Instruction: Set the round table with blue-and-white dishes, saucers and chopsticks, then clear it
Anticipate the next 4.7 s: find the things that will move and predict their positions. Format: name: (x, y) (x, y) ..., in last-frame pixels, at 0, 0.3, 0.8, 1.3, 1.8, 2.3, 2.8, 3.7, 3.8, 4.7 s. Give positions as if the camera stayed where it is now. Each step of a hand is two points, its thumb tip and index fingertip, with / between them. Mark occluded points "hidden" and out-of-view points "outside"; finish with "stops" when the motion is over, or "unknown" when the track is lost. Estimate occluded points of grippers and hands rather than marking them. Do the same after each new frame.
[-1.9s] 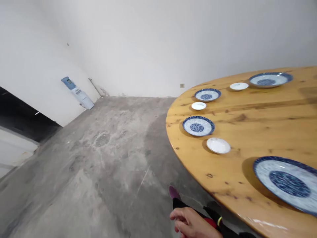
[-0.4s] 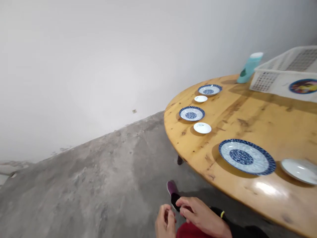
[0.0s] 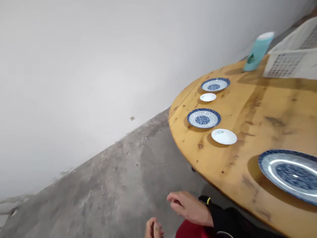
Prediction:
blue-and-white patterned plate: (215, 85) (215, 85) (215, 85) (215, 85) (215, 85) (215, 85) (221, 80) (204, 106) (201, 113) (204, 121)
right hand: (173, 204)/(168, 204) (160, 176)/(156, 178) (149, 140)/(147, 142) (154, 125)/(154, 128) (164, 109)/(164, 113) (172, 106)/(174, 111) (176, 105)/(177, 110) (199, 103)/(199, 110) (198, 107)/(198, 113) (202, 122)/(207, 127)

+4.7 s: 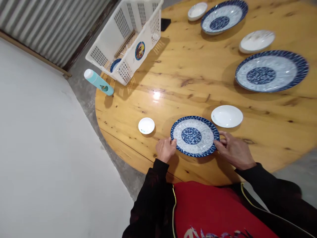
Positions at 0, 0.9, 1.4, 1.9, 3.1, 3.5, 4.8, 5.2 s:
blue-and-white patterned plate: (194, 136) (185, 149) (203, 159) (242, 190) outside outside (256, 80) (258, 80)
left hand: (174, 140)/(173, 146) (173, 148)/(172, 147) (189, 164)/(183, 156) (222, 188)/(221, 178) outside outside unknown
right hand: (214, 140)/(215, 134) (202, 144)/(197, 143) (228, 156)/(219, 153) (287, 204)/(268, 194) outside outside (286, 55)/(274, 49) (280, 60)/(268, 58)

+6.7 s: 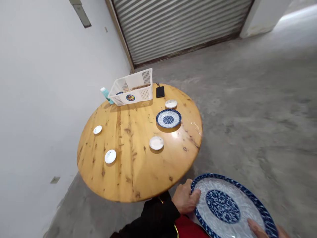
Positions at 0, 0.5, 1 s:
blue-and-white patterned plate: (227, 208) (234, 177) (205, 135)
left hand: (197, 191)/(197, 191) (207, 167)/(206, 169) (188, 136)/(189, 139)

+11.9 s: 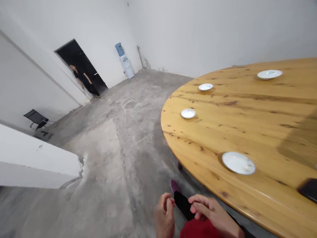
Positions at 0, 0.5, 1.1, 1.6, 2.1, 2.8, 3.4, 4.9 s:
right hand: (191, 202)/(189, 204) (147, 142)/(147, 145) (131, 132)/(132, 134) (141, 107)/(141, 109) (152, 96)/(151, 97) (166, 77)/(166, 80) (186, 69)/(186, 71) (197, 73)/(196, 77)

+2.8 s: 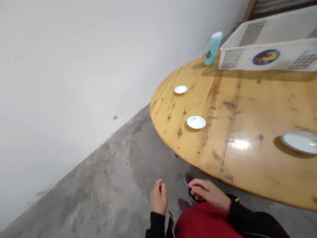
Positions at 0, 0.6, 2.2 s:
left hand: (163, 184)/(164, 181) (158, 141)/(160, 144) (178, 84)/(178, 84)
right hand: (192, 189)/(189, 189) (172, 140)/(170, 143) (189, 127)/(188, 131)

